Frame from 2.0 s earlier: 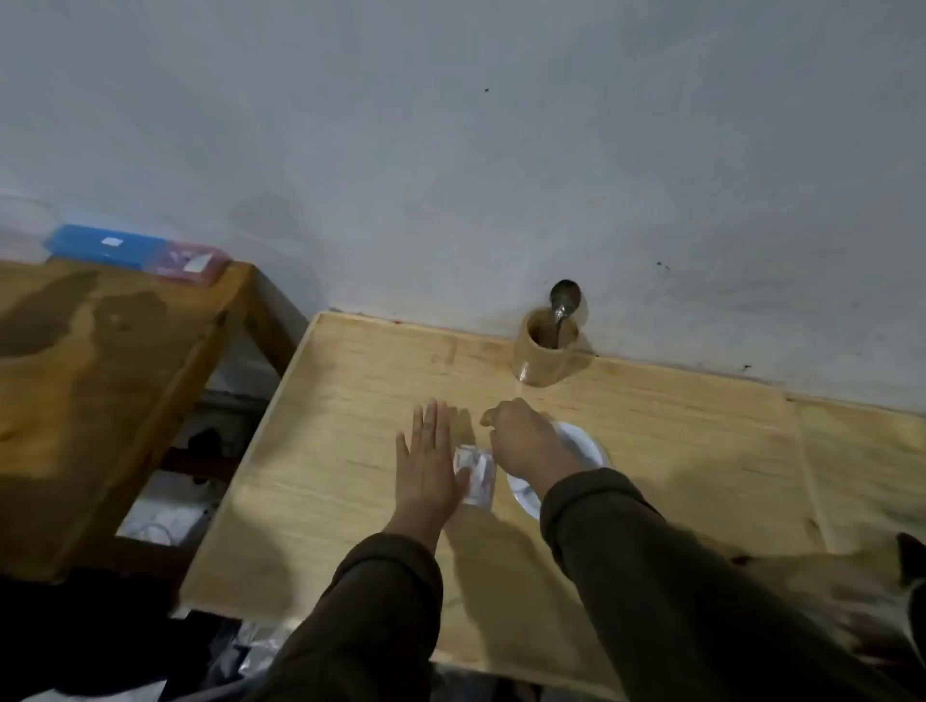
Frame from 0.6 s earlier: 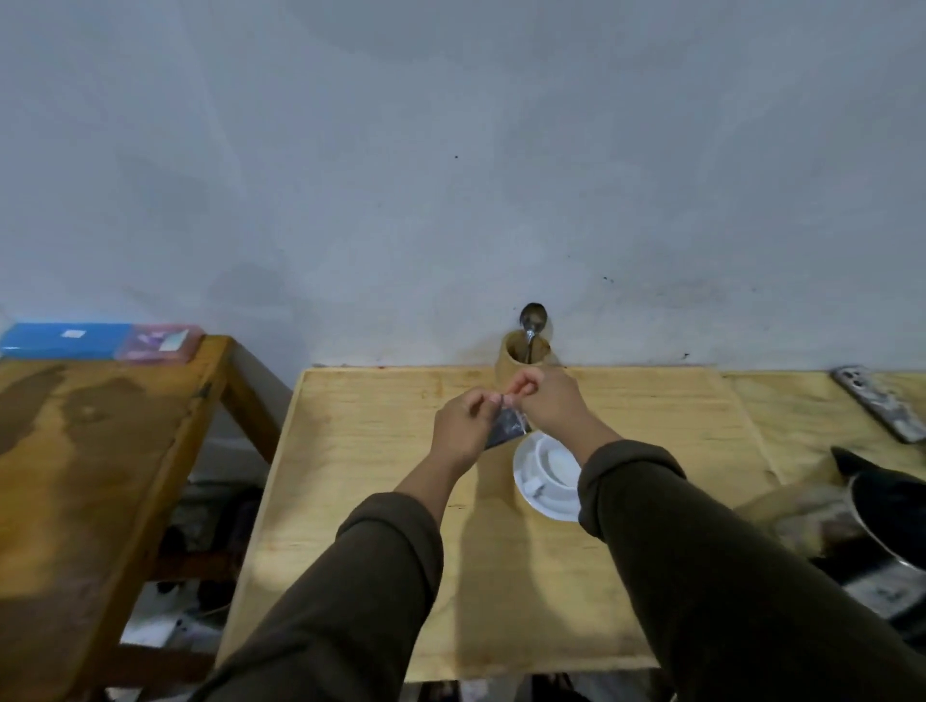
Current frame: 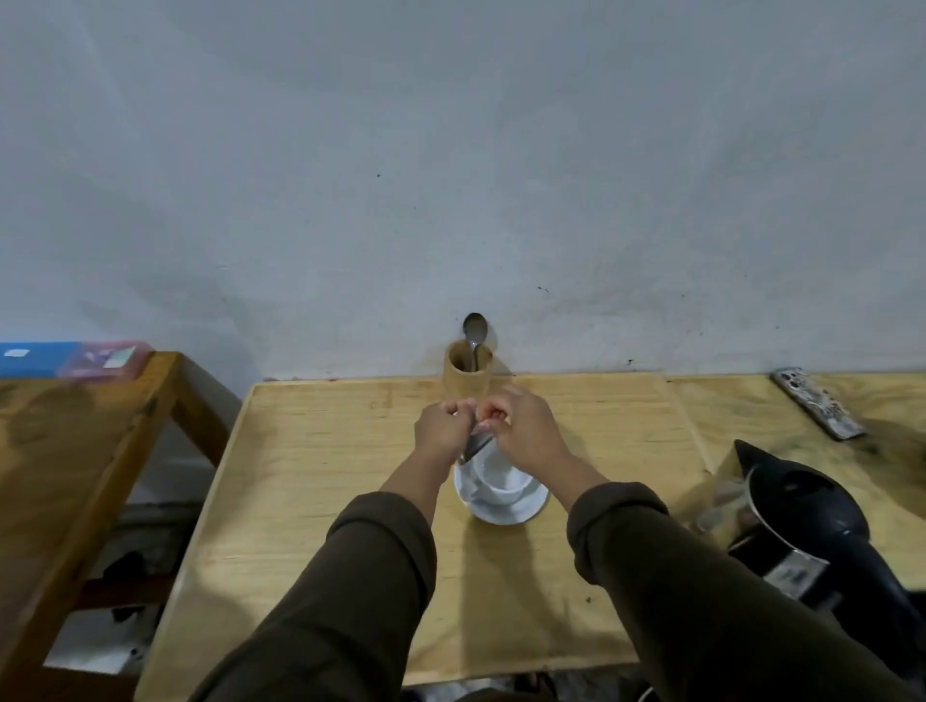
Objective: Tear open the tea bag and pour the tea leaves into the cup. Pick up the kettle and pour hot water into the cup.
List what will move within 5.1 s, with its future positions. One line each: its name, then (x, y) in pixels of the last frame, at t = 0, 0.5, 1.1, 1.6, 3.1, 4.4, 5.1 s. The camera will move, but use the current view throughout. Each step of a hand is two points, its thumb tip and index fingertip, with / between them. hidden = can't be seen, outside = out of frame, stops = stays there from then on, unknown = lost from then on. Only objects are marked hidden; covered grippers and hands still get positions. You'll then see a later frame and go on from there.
small silver-white tea sachet: (475, 441) (492, 442) (496, 450) (503, 452) (500, 442) (412, 484) (416, 488)
left hand: (470, 402)/(484, 420) (480, 416)/(487, 443) (491, 427)/(483, 442) (494, 420)/(486, 445) (497, 424)/(492, 446) (397, 495)/(396, 494) (415, 517)/(402, 482)
right hand: (488, 421)/(486, 425) (519, 437)/(517, 441) (510, 458)/(505, 449) (511, 457)/(506, 446) (510, 446)/(517, 447) (417, 484)/(427, 475) (447, 466)/(448, 465)

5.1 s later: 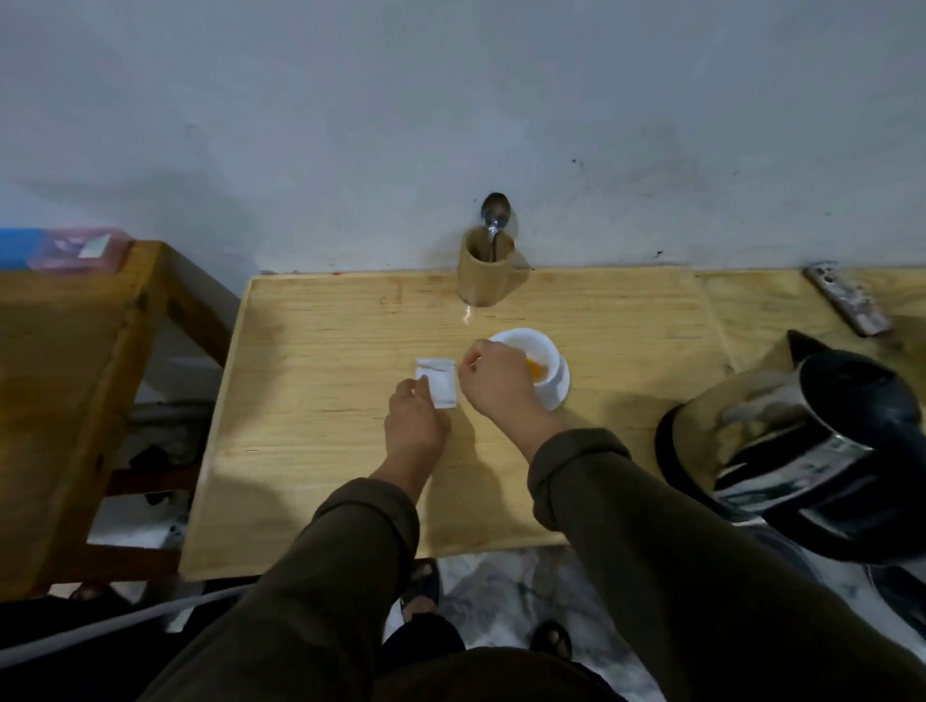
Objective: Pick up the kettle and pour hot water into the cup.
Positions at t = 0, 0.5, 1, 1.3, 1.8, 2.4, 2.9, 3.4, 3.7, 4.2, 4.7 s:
steel electric kettle with black lid and handle: (803, 441) (803, 441) (750, 426) (742, 418) (667, 392) (632, 375) (640, 374) (637, 372) (636, 366) (634, 368) (637, 376)
left hand: (436, 411)/(420, 377) (590, 509)/(562, 484) (580, 503)/(557, 483) (568, 476)/(536, 459) (490, 395)/(484, 417) (490, 373)/(478, 392) stops
right hand: (471, 360)/(471, 360) (753, 420)/(743, 403) (880, 505)/(905, 491) (881, 477)/(877, 463) (760, 326)/(725, 283) (662, 280)/(612, 263) (663, 265)/(618, 263) (657, 259)/(619, 257) (646, 252)/(614, 246) (645, 252)/(615, 246) (664, 265)/(628, 261)

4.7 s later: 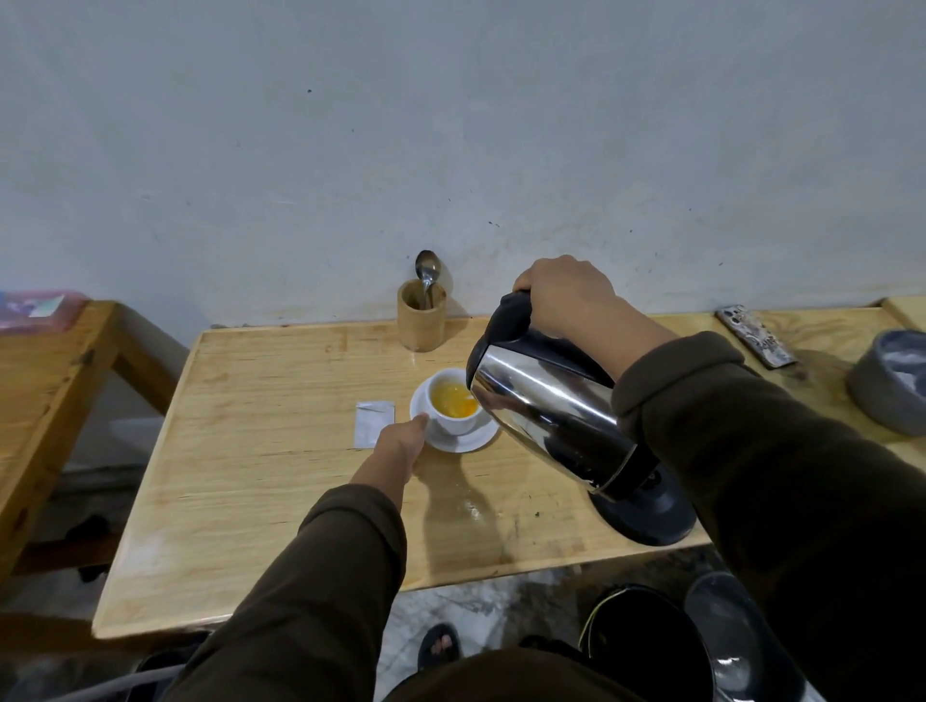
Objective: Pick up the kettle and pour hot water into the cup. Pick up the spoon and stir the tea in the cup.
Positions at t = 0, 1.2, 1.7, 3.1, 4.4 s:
steel electric kettle with black lid and handle: (557, 405) (696, 449) (692, 461) (711, 423) (711, 423)
metal spoon: (428, 288) (428, 288) (428, 288) (428, 288) (446, 239)
left hand: (427, 411)/(418, 432) (517, 542)/(492, 516) (515, 542)/(485, 512) (421, 409)/(431, 438) (421, 403)/(427, 436)
right hand: (552, 301)/(526, 300) (764, 472)/(776, 467) (759, 513)/(770, 503) (452, 299)/(453, 307) (465, 215)/(465, 220)

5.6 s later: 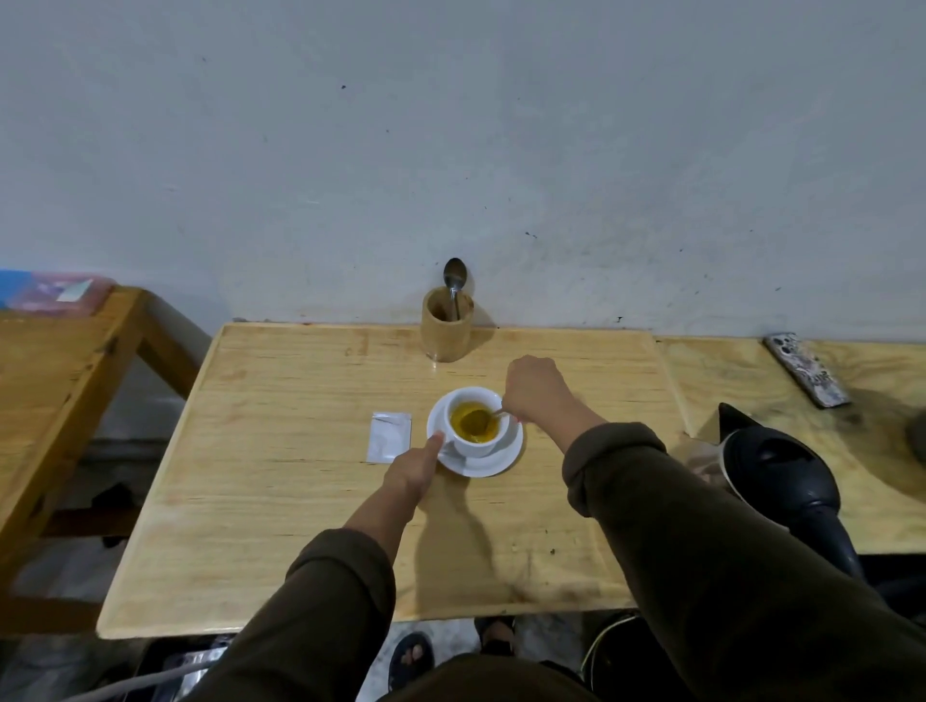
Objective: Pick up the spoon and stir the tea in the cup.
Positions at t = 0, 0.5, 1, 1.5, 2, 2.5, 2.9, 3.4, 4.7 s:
metal spoon: (498, 414) (483, 409) (481, 401) (483, 396) (482, 392) (482, 391) (483, 394) (487, 393) (488, 403)
right hand: (510, 404)/(516, 403) (486, 387)/(483, 398) (491, 386)/(477, 388) (491, 382)/(479, 386) (487, 376)/(474, 382) (484, 370)/(475, 379) (487, 370)/(480, 380) (490, 371)/(481, 379) (489, 378)/(482, 390)

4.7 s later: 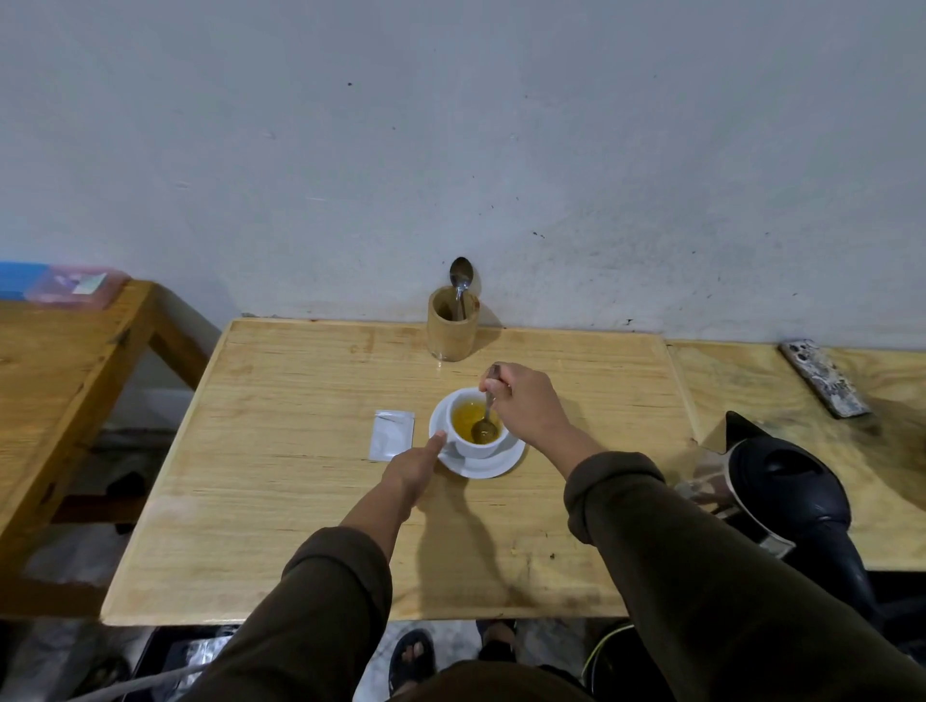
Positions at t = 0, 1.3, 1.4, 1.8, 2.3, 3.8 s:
metal spoon: (489, 404) (482, 398) (478, 406) (480, 401) (502, 437) (556, 465)
left hand: (443, 428)/(437, 452) (445, 428)/(438, 454) (444, 428)/(437, 454) (446, 427)/(438, 454) (443, 429)/(436, 457) (459, 486)/(437, 444)
right hand: (491, 379)/(484, 391) (489, 387)/(478, 385) (489, 388)/(476, 391) (487, 391)/(474, 389) (492, 439)/(490, 431) (553, 492)/(553, 492)

